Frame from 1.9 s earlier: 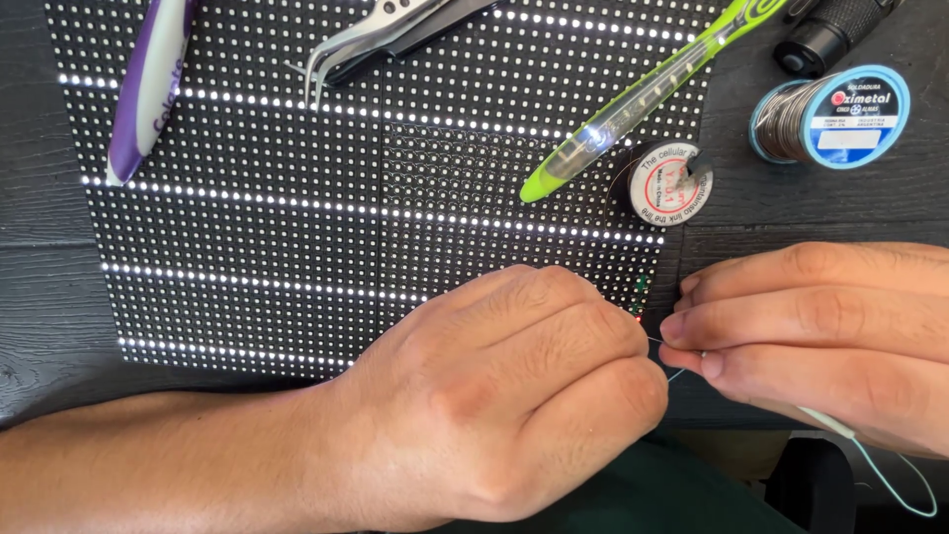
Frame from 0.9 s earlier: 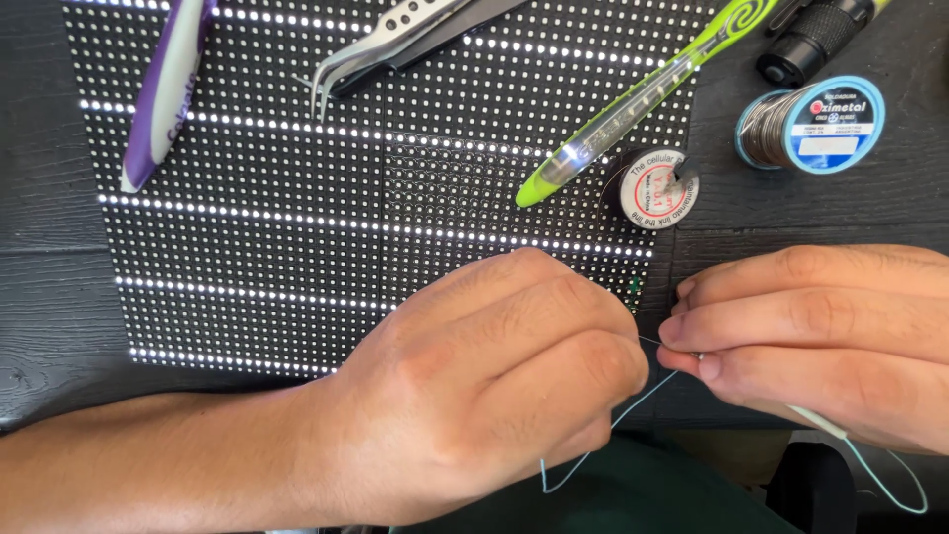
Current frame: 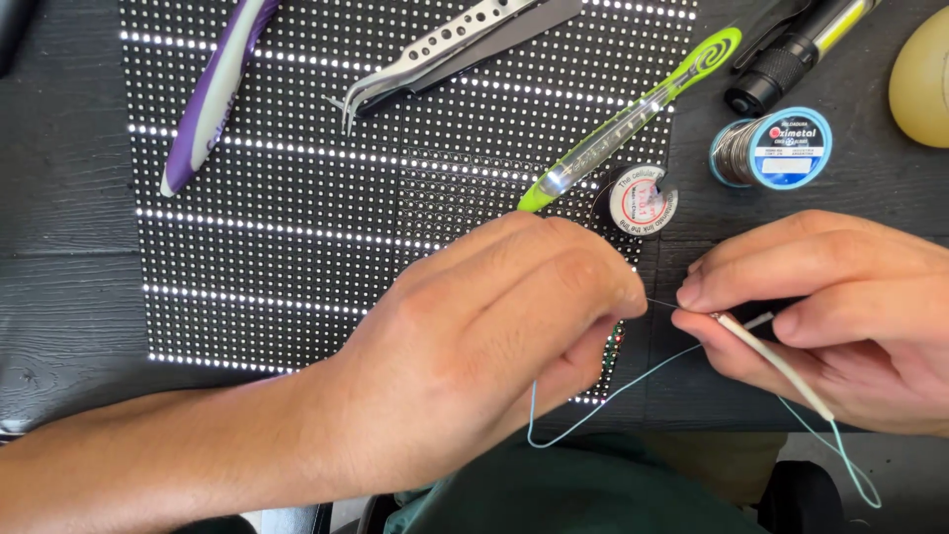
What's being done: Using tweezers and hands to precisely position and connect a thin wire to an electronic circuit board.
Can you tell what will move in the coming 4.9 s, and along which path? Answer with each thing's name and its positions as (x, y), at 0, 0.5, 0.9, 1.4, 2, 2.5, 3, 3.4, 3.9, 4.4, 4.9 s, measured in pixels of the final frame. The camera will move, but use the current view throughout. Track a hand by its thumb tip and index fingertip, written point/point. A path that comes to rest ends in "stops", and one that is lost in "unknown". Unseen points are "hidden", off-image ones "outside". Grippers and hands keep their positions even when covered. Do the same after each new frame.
light blue wire with white-sleeved probe tips: (777, 363) (766, 357) (746, 344) (729, 334) (625, 302) (706, 355) (716, 346) (716, 296) (693, 289) (698, 278) (697, 276)
left hand: (600, 302)/(623, 312) (549, 305)/(578, 329) (505, 326)/(526, 338) (502, 342)/(524, 347) (526, 317)/(528, 346) (539, 299)/(555, 320) (522, 311)/(547, 324) (528, 302)/(548, 317) (529, 294)/(555, 310) (516, 277)/(545, 301) (522, 280)/(543, 302)
right hand: (688, 318)/(831, 350) (681, 315)/(711, 307) (695, 294)/(692, 283) (672, 300)/(667, 276) (658, 267)/(679, 236) (658, 276)/(685, 264) (655, 294)/(667, 275) (660, 288)/(653, 258) (640, 282)/(637, 254) (650, 271)/(637, 242) (647, 273)/(628, 248)

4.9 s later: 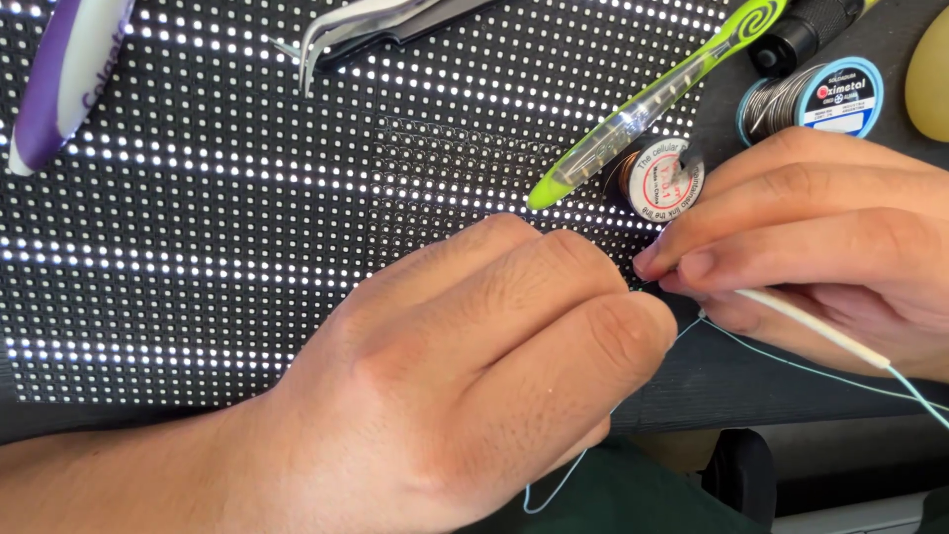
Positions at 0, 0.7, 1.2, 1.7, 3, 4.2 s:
light blue wire with white-sleeved probe tips: (814, 325) (812, 324) (812, 327) (809, 326) (833, 334) (836, 334)
left hand: (587, 329)/(619, 361) (588, 328)/(618, 369) (593, 326)/(612, 374) (600, 324)/(617, 379) (661, 342)/(646, 416) (668, 335)/(652, 401)

